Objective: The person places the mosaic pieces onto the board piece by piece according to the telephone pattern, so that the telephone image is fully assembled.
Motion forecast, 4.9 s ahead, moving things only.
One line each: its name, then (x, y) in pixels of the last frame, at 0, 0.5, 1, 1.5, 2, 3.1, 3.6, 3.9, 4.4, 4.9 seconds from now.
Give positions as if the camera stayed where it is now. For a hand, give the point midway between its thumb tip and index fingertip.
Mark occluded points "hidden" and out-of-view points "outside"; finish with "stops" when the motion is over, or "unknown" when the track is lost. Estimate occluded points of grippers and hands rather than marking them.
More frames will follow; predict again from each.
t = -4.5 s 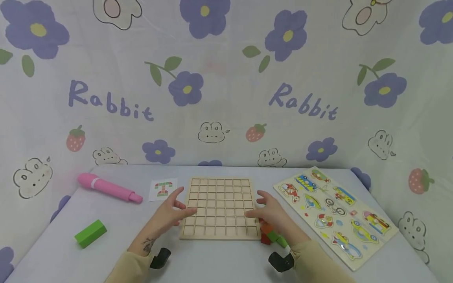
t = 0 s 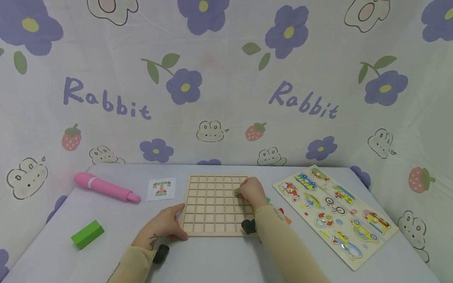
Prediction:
red cut-corner tile: (281, 211) (281, 211) (281, 211) (281, 211) hidden (240, 178) (238, 185) stops
right hand: (242, 186) (241, 188) (250, 182) (275, 196) (280, 205) (245, 174) (241, 179) (240, 180) (239, 181) (243, 168)

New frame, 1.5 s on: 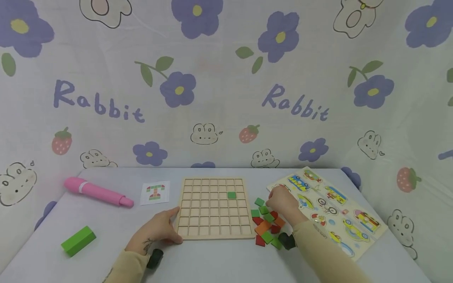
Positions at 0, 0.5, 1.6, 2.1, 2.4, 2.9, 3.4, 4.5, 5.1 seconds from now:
red cut-corner tile: (274, 215) hidden (235, 180) (232, 187) stops
right hand: (269, 198) (274, 206) (239, 176) (236, 181) (235, 182) (234, 183) (237, 170) (282, 225) (284, 231)

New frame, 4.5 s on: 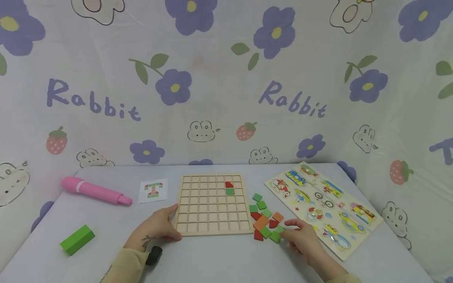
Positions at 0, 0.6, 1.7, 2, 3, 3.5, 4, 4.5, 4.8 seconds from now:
light green square tile: (279, 230) (280, 232) (252, 194) (237, 183) (223, 182) stops
right hand: (281, 221) (282, 226) (255, 190) (241, 179) (227, 178) (226, 181) (231, 171) (252, 180) (268, 200)

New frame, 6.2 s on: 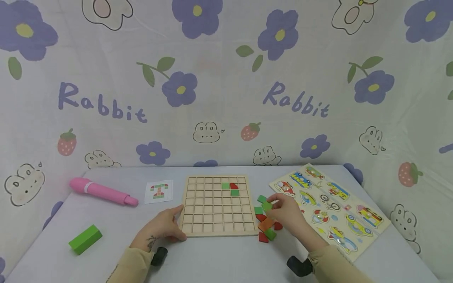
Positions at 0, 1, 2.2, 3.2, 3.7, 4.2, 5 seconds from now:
bright green square tile: (267, 207) (222, 179) (217, 185) stops
right hand: (266, 201) (225, 175) (222, 180) (256, 185) (268, 194) (264, 193) (262, 194)

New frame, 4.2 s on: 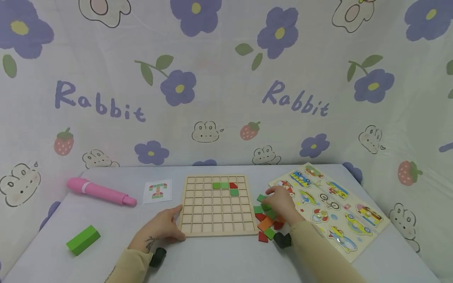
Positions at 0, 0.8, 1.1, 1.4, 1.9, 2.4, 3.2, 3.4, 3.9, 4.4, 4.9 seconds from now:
green square tile: (261, 198) (259, 197) (251, 181) (234, 174) (215, 179) (210, 183) (209, 185) stops
right hand: (264, 193) (261, 194) (252, 178) (237, 171) (219, 175) (215, 178) (214, 179) (213, 180) (215, 174) (231, 168) (259, 195)

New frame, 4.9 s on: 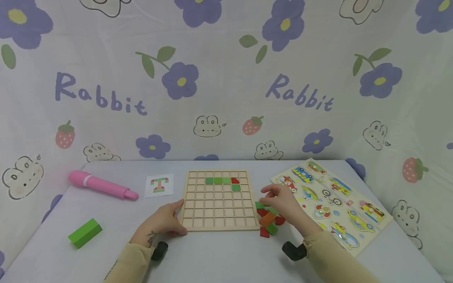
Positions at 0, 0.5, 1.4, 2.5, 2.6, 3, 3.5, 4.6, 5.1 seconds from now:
red cut-corner tile: (280, 221) (278, 220) (272, 212) (203, 171) (202, 172) (200, 179) stops
right hand: (261, 190) (276, 212) (271, 207) (211, 168) (210, 169) (208, 174) (208, 175) (206, 177) (219, 161)

